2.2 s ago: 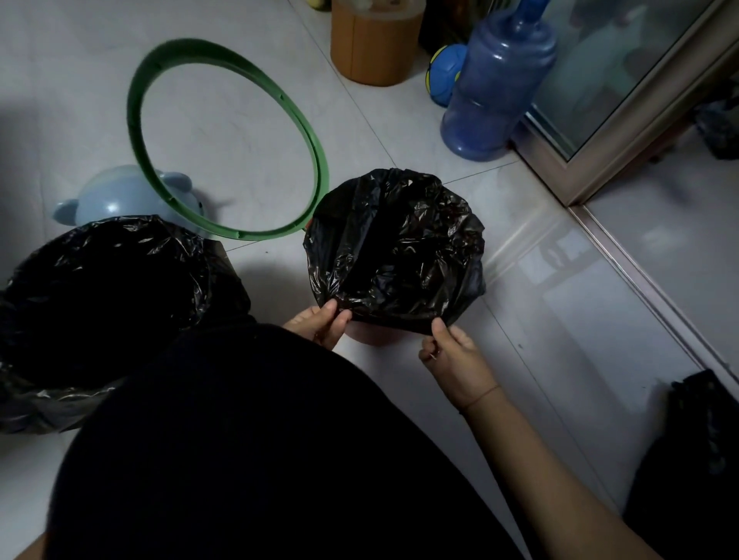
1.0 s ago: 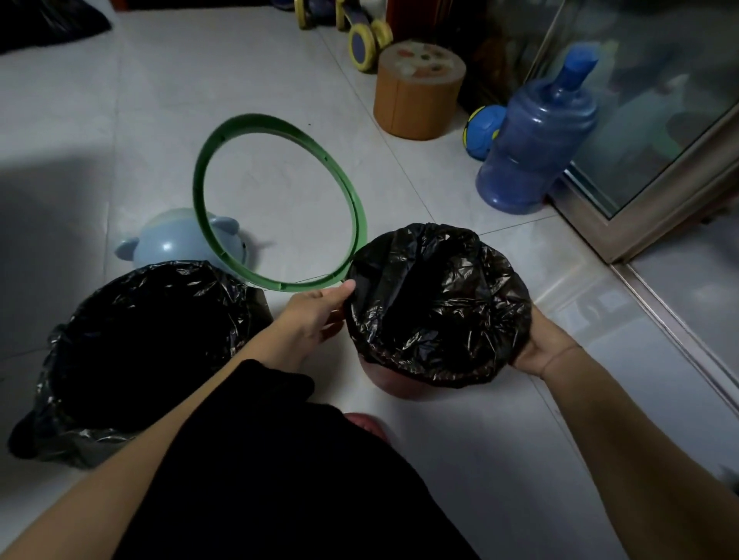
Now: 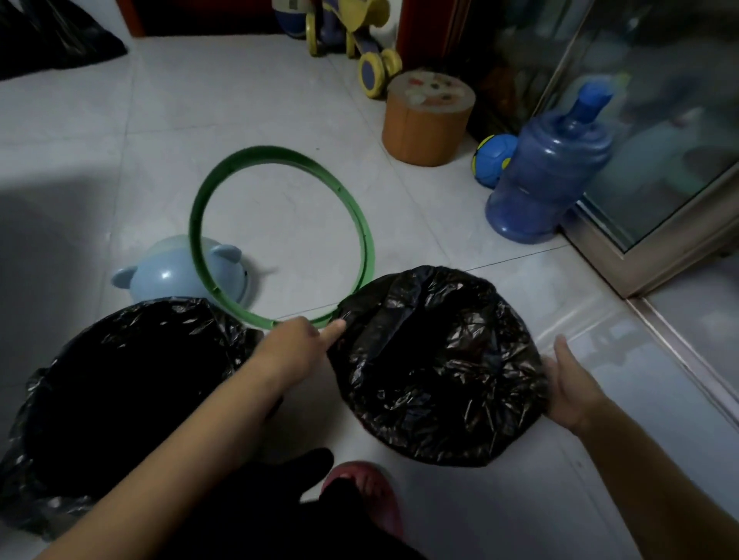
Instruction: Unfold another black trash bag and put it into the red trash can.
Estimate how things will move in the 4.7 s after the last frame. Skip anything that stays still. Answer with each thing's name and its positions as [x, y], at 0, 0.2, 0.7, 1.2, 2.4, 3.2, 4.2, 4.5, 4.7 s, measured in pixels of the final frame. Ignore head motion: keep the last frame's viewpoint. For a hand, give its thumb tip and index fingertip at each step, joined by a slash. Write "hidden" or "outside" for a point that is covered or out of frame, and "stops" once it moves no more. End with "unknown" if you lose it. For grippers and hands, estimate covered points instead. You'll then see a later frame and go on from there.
black trash bag: [439, 364] [440, 360] [430, 371] [434, 384] [446, 350] [443, 353] [427, 380] [427, 381] [433, 380]
red trash can: [436, 372] [436, 372] [436, 372] [436, 379] [438, 370] [442, 362] [426, 388] stops
left hand: [343, 314]/[319, 356] [379, 243]/[361, 265] [391, 267]/[386, 275] [410, 341]/[396, 319] [400, 343]/[388, 304] [399, 280]/[399, 261] [399, 286]/[374, 292] [403, 313]/[385, 281] [396, 331]/[375, 295]
right hand: [553, 327]/[494, 343] [514, 280]/[483, 306] [477, 262]/[449, 286] [402, 329]/[397, 362] [394, 387]/[392, 392] [487, 276]/[474, 288] [515, 345]/[483, 360] [540, 389]/[493, 389] [523, 398]/[495, 394]

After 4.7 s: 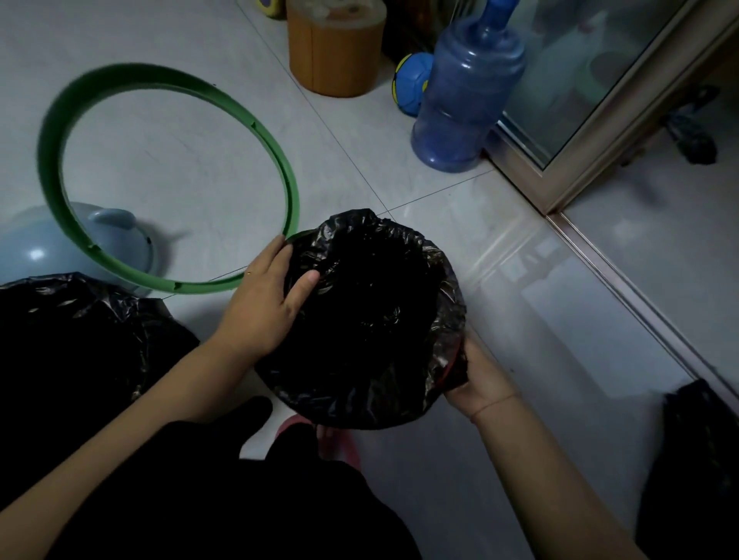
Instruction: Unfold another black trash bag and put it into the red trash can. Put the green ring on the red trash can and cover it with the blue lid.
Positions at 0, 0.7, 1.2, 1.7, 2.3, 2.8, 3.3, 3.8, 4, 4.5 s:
black trash bag: [364, 319] [383, 315] [388, 303] [394, 304] [398, 306] [389, 320] [368, 316] [286, 290] stops
red trash can: [364, 329] [382, 325] [382, 324] [385, 324] [389, 324] [379, 329] [359, 336] [292, 302] [301, 306] [301, 306]
green plastic ring: [169, 178] [169, 178] [169, 178] [169, 178] [169, 178] [169, 178] [209, 141] [200, 96] [215, 101] [217, 78]
left hand: [314, 274]/[290, 240] [321, 256]/[317, 243] [323, 264]/[321, 241] [326, 267]/[322, 240] [330, 266]/[323, 238] [198, 218]/[147, 196] [148, 207]/[159, 197] [163, 190]/[176, 201] [128, 155]/[150, 174] [47, 86]/[120, 116]
right hand: [453, 320]/[427, 321] [503, 267]/[487, 272] [364, 360]/[350, 330] [363, 366]/[358, 335] [385, 374]/[378, 346] [346, 314]/[346, 297] [429, 306]/[417, 316] [335, 291]/[334, 302] [369, 161]/[374, 184] [351, 46]/[313, 90]

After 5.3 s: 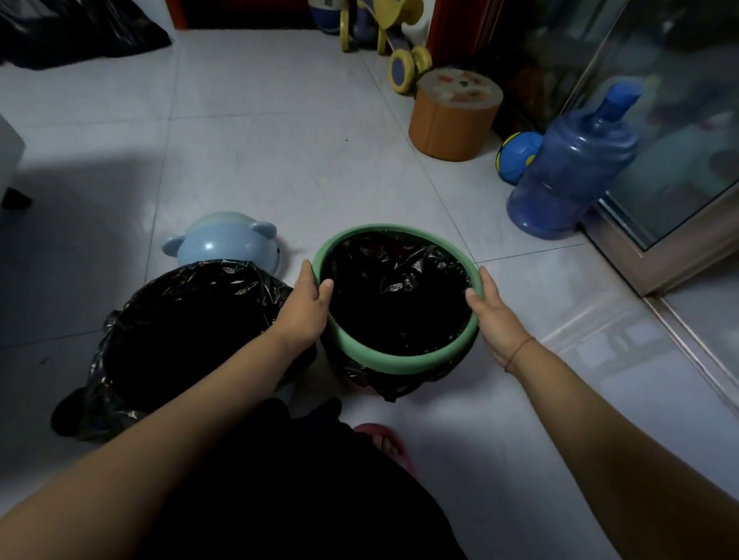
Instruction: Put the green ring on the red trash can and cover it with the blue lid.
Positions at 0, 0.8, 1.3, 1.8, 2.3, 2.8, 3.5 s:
blue domed lid with ears: [226, 245] [226, 245] [218, 250] [197, 218] [112, 219] [146, 334] [165, 337]
left hand: [331, 277]/[313, 258] [147, 192]/[142, 196] [167, 248]/[160, 241] [138, 207]/[138, 208] outside [25, 310]/[28, 310] [53, 320]/[52, 321]
right hand: [464, 288]/[478, 265] [262, 210]/[276, 182] [257, 232]/[262, 230] [243, 185]/[250, 186] [195, 151]/[213, 156] [224, 256]/[236, 262] [237, 261]/[256, 269]

